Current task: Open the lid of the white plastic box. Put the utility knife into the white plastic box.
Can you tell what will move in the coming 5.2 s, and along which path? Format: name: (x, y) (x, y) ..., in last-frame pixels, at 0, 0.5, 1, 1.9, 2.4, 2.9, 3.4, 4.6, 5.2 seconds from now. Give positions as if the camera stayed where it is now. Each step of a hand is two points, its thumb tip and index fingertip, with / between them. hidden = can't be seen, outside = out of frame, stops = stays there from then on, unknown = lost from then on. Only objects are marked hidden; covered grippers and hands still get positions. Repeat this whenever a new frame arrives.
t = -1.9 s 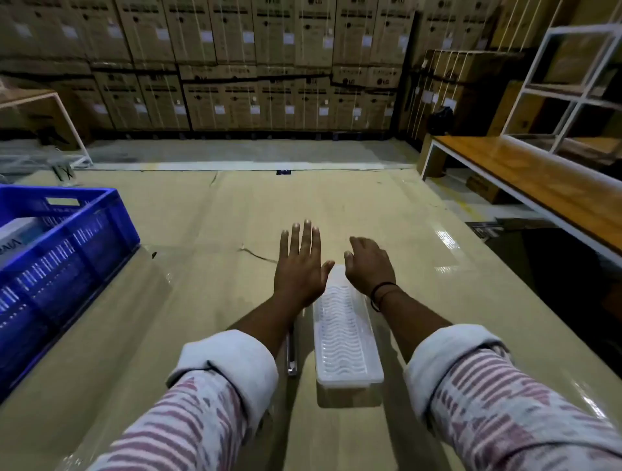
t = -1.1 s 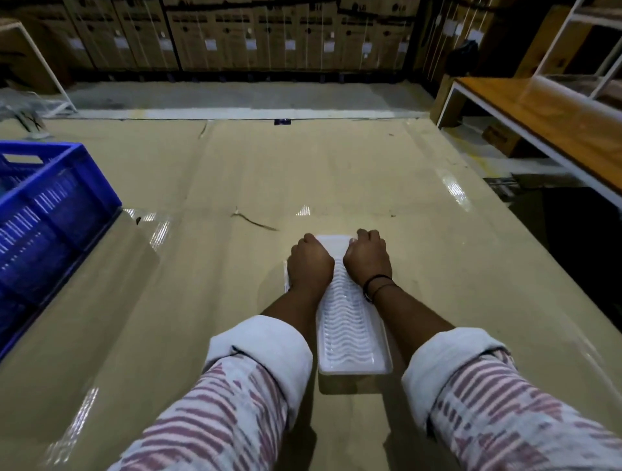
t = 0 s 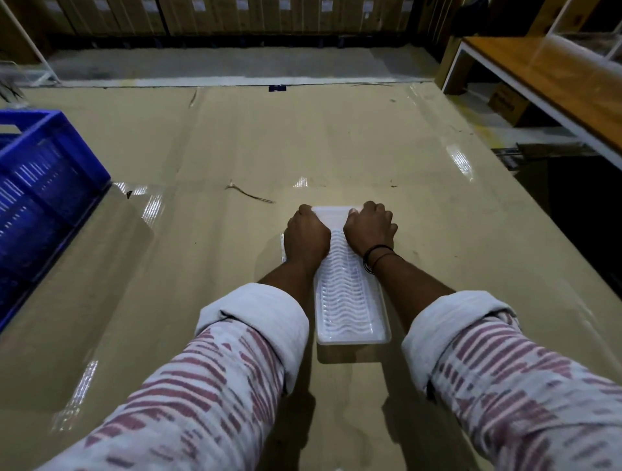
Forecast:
metal utility knife: (283, 251) (283, 251) (283, 251) (283, 251) (283, 251) (283, 251) (283, 251) (283, 251) (287, 267)
left hand: (313, 218)/(309, 217) (312, 211)/(309, 212) (315, 211)/(305, 216) (320, 229)/(301, 234) (313, 236)/(306, 240) (323, 264)/(306, 263) (319, 264)/(314, 261) (321, 275)/(322, 279) (293, 289)/(287, 290)
right hand: (356, 211)/(366, 211) (356, 209)/(367, 210) (355, 208)/(369, 213) (363, 220)/(378, 228) (365, 228)/(376, 236) (358, 257)/(375, 257) (347, 270)/(364, 255) (415, 276)/(406, 253) (420, 302)/(422, 279)

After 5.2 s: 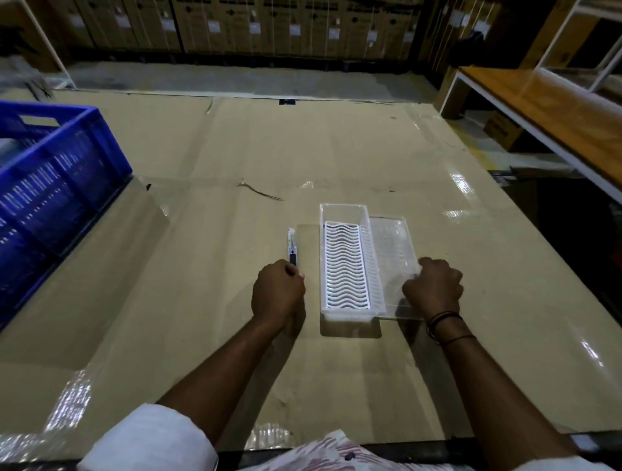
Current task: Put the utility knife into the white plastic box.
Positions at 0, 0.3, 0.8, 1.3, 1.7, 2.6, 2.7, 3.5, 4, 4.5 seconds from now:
metal utility knife: (293, 258) (292, 263) (290, 263) (341, 222) (353, 239) (350, 245) (351, 244) (347, 248) (344, 245) (343, 250)
left hand: (300, 271)/(294, 273) (301, 278)/(283, 278) (297, 275)/(285, 284) (343, 245)/(340, 249) (362, 289)/(351, 225) (355, 285)/(345, 230) (354, 284)/(346, 229) (330, 273)/(333, 242) (336, 272)/(328, 247) (327, 267)/(327, 247)
right hand: (414, 287)/(417, 268) (373, 267)/(370, 242) (335, 267)/(328, 247) (340, 222)/(331, 237) (349, 229)/(344, 243) (351, 262)/(338, 248) (351, 262)/(338, 244) (344, 261)/(335, 247) (329, 265)/(334, 262) (334, 274)/(338, 269)

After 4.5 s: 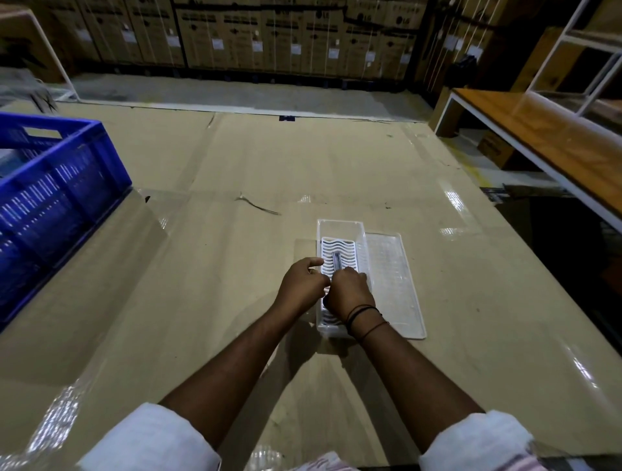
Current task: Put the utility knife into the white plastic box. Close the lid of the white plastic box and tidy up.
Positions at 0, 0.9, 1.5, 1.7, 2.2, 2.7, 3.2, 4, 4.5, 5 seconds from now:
metal utility knife: (338, 266) (339, 279) stops
left hand: (322, 283)/(322, 263) (322, 277)/(315, 268) (321, 278)/(320, 269) (322, 278)/(326, 268) (314, 280)/(328, 268) (314, 276)/(327, 272) (318, 274)/(321, 280) (323, 263)/(315, 236) (325, 250)/(313, 226) (332, 245)/(316, 216)
right hand: (329, 290)/(333, 285) (377, 304)/(409, 297) (381, 260)/(383, 269) (351, 259)/(360, 257) (317, 277)/(353, 256) (328, 282)/(349, 263) (351, 279)/(359, 259) (346, 266)/(361, 254) (345, 251)/(365, 234) (342, 245)/(362, 223)

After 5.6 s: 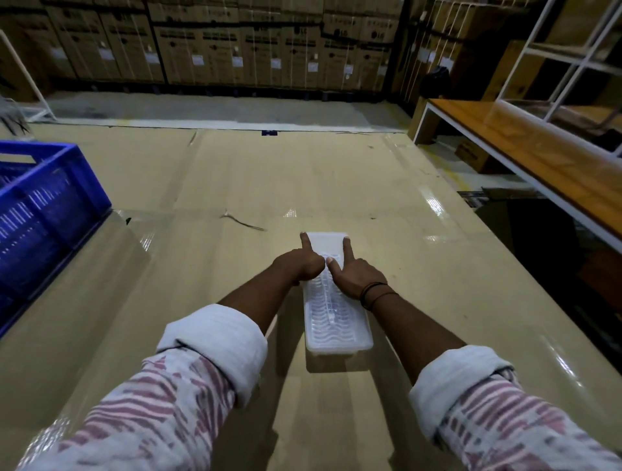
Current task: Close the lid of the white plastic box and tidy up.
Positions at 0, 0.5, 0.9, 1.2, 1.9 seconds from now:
right hand: (329, 257)/(348, 236) (343, 264)/(348, 261) (342, 267)/(348, 253) (353, 265)/(350, 254) (349, 277)/(342, 255)

